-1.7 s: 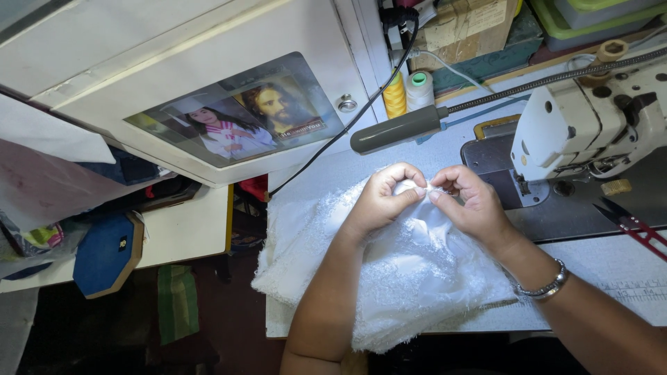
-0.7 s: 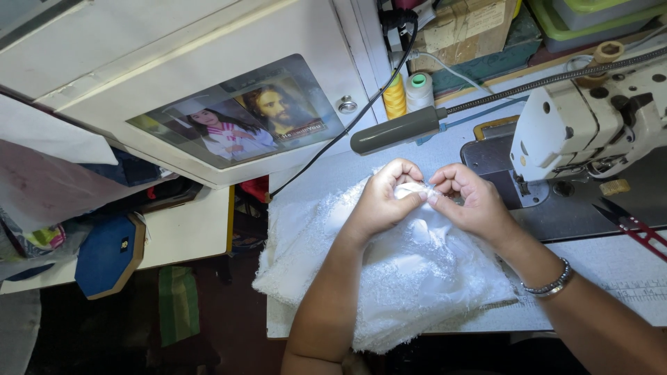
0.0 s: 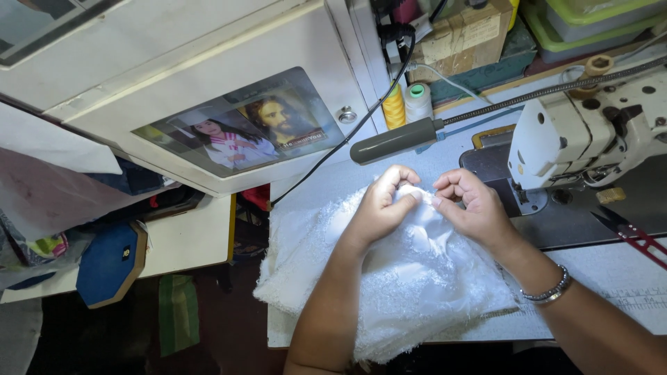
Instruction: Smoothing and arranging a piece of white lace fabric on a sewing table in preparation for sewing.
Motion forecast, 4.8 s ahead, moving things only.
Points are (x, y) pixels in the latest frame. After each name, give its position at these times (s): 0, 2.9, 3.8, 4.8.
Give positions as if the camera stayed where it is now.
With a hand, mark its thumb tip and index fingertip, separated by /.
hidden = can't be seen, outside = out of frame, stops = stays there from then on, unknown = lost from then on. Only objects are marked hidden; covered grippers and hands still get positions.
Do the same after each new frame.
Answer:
left hand: (417, 200)/(418, 181) (415, 204)/(411, 194) (415, 199)/(422, 192) (415, 202)/(417, 187)
right hand: (437, 200)/(436, 187) (609, 291)/(586, 285) (441, 208)/(444, 215) (436, 211)/(441, 218)

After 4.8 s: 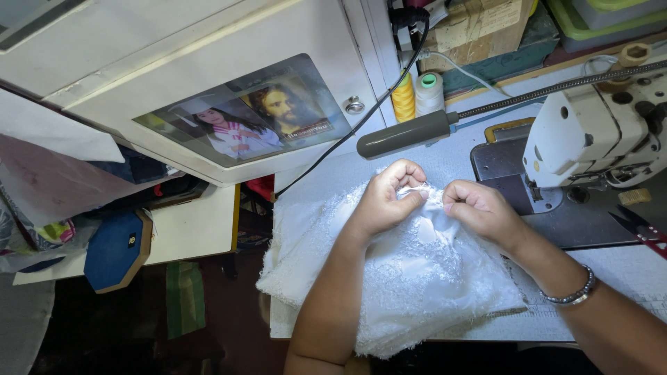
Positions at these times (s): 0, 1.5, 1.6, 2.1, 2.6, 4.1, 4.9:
left hand: (422, 196)/(424, 180) (412, 183)/(422, 184) (410, 181)/(421, 185) (417, 187)/(419, 179) (420, 188)/(422, 180) (419, 194)/(425, 187) (421, 197)/(423, 188)

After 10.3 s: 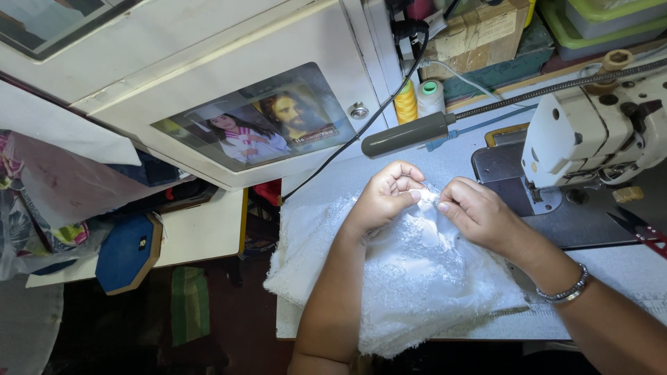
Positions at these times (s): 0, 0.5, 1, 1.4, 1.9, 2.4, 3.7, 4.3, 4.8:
left hand: (418, 195)/(423, 178) (406, 184)/(416, 166) (413, 187)/(412, 161) (409, 184)/(414, 173) (397, 196)/(402, 191) (393, 180)/(408, 179) (422, 200)/(431, 182) (417, 196)/(425, 189) (410, 189)/(422, 183)
right hand: (440, 200)/(446, 209) (450, 197)/(445, 190) (451, 199)/(440, 179) (444, 286)/(440, 245) (463, 298)/(441, 277) (464, 227)/(455, 217) (435, 213)/(434, 184) (438, 199)/(438, 196) (433, 209)/(435, 192)

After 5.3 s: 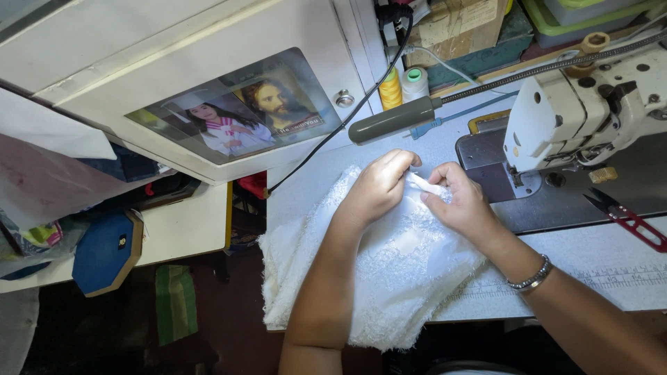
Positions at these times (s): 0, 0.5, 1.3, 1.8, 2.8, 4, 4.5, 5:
left hand: (399, 171)/(421, 165) (407, 192)/(417, 176) (405, 186)/(417, 176) (416, 194)/(420, 171) (409, 186)/(418, 175) (414, 195)/(424, 168) (413, 190)/(420, 186) (413, 192)/(421, 181)
right hand: (426, 196)/(431, 180) (430, 190)/(431, 183) (428, 192)/(429, 189) (429, 189)/(425, 193) (425, 191)/(432, 176) (439, 179)/(434, 171) (445, 199)/(438, 197) (449, 202)/(434, 197)

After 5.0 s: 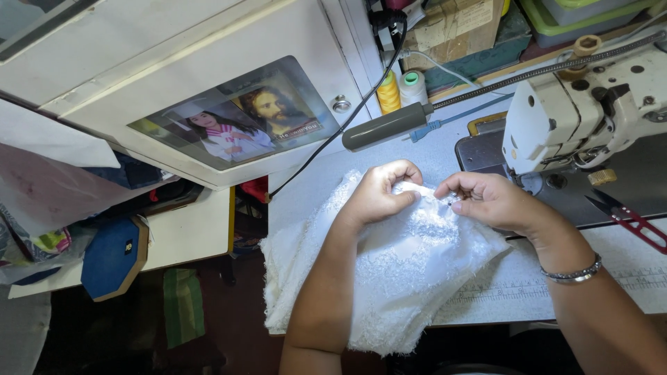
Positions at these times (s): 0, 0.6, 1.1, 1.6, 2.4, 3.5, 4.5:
left hand: (414, 196)/(422, 185) (412, 193)/(417, 187) (417, 197)/(423, 177) (413, 191)/(421, 164) (394, 184)/(411, 165) (373, 182)/(387, 163) (376, 160)/(380, 148)
right hand: (451, 206)/(435, 201) (450, 202)/(444, 195) (441, 206)/(439, 184) (442, 190)/(433, 182) (440, 200)/(433, 184) (440, 197)/(442, 202) (464, 289)/(451, 253)

